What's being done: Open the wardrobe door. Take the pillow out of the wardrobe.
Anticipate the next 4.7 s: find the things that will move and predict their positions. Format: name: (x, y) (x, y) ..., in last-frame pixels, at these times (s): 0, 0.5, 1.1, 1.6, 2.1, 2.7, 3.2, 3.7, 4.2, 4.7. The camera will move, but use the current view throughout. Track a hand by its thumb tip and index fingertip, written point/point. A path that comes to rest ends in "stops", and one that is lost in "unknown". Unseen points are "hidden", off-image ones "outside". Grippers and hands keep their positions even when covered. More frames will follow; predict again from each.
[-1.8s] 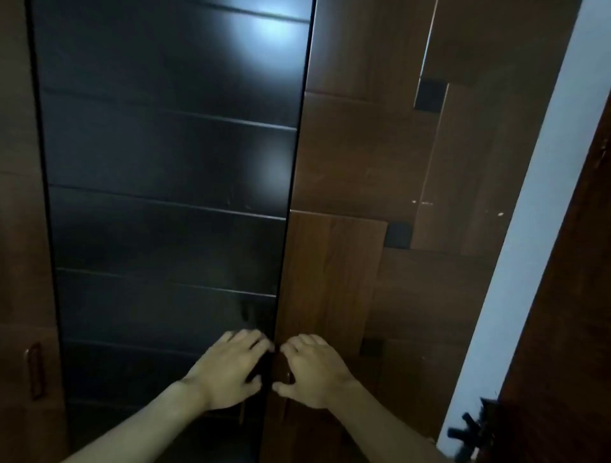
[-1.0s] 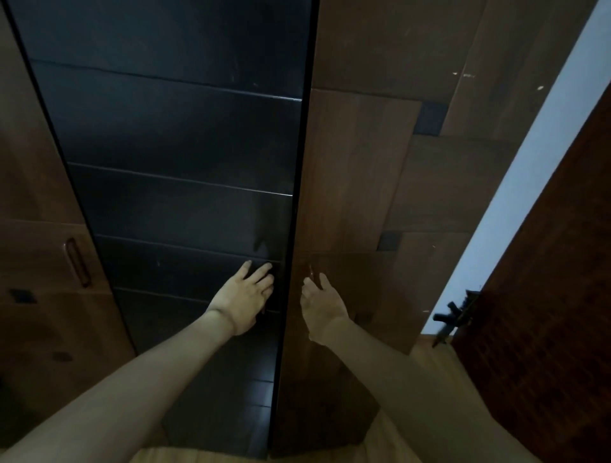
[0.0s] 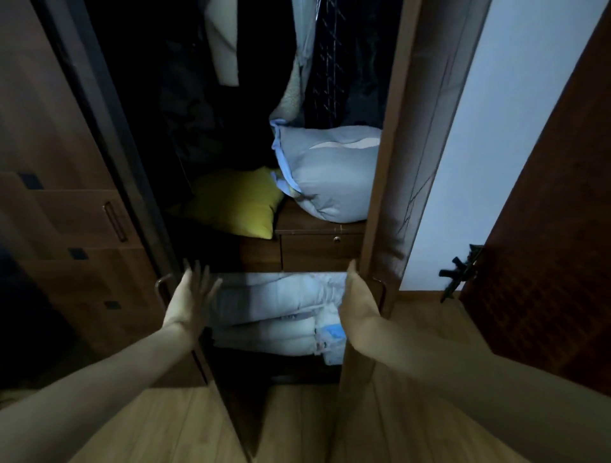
woven beige pillow with blue trim and gray back: (329, 172) (329, 172) (329, 172) (343, 168) (334, 176) (309, 186) (323, 195) (352, 241) (350, 244) (355, 235)

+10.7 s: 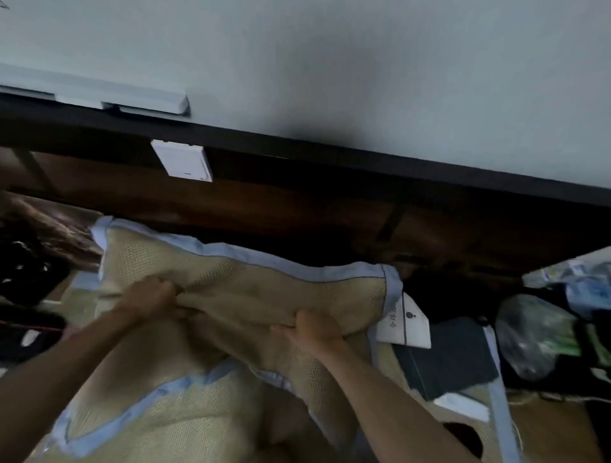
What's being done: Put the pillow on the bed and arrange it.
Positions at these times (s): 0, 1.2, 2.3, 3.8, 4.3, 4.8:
woven beige pillow with blue trim and gray back: (234, 320) (256, 328) (251, 350) (266, 330) stops
left hand: (189, 306)/(183, 292) (203, 329)/(201, 319) (193, 337)/(212, 327) (258, 324)/(256, 299) (184, 312)/(172, 292) (256, 283)/(247, 275)
right hand: (270, 323)/(299, 336) (270, 324)/(289, 331) (267, 336)/(286, 338) (259, 322)/(261, 300) (312, 329)/(328, 302) (320, 294)/(331, 285)

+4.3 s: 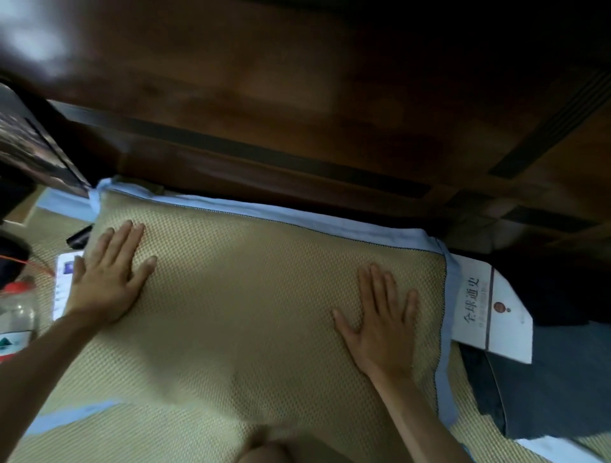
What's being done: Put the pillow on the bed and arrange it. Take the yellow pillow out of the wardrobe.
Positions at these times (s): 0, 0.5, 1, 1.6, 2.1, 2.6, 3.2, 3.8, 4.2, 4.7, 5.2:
woven beige pillow with blue trim and gray back: (253, 315) (260, 315) (256, 317) (254, 301) (251, 312) (256, 318) stops
left hand: (150, 260)/(138, 228) (262, 229)/(254, 216) (136, 207)/(95, 230) (227, 250)/(211, 224) (159, 298)/(146, 268) outside unknown
right hand: (339, 310)/(370, 272) (359, 257)/(378, 244) (381, 240)/(393, 250) (318, 277)/(341, 251) (380, 358)/(411, 324) outside unknown

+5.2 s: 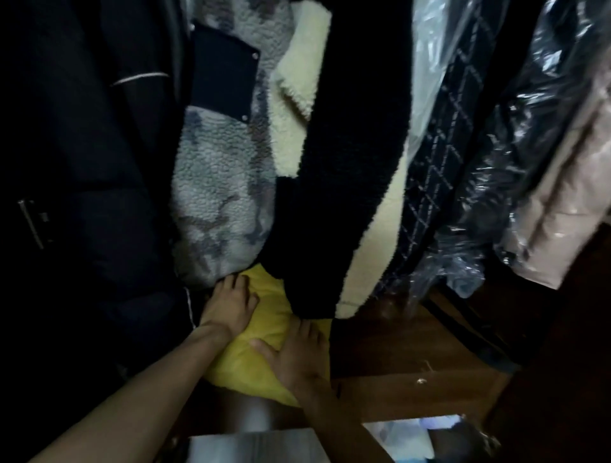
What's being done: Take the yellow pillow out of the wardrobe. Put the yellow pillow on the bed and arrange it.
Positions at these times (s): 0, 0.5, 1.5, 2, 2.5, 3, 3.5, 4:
yellow pillow: (263, 339) (306, 379) (323, 388) outside outside hidden hidden hidden
left hand: (255, 295)/(244, 283) (287, 323)/(271, 306) (313, 350)/(267, 338) outside unknown
right hand: (255, 340)/(299, 317) (308, 380)/(337, 365) (336, 347)/(362, 335) outside/(308, 459) outside unknown

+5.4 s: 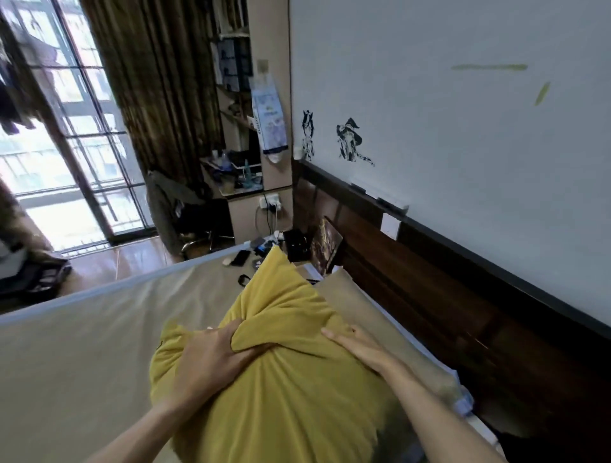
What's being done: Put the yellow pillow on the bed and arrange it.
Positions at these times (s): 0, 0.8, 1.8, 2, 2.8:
yellow pillow: (282, 372) (342, 330) (329, 302) (355, 288) (408, 272)
left hand: (268, 348)/(252, 333) (309, 324)/(309, 269) (324, 280)/(320, 250) (350, 268)/(344, 243) (394, 244)/(403, 230)
right hand: (318, 335)/(330, 334) (317, 316)/(331, 298) (329, 277)/(360, 269) (356, 266)/(382, 260) (402, 251)/(424, 251)

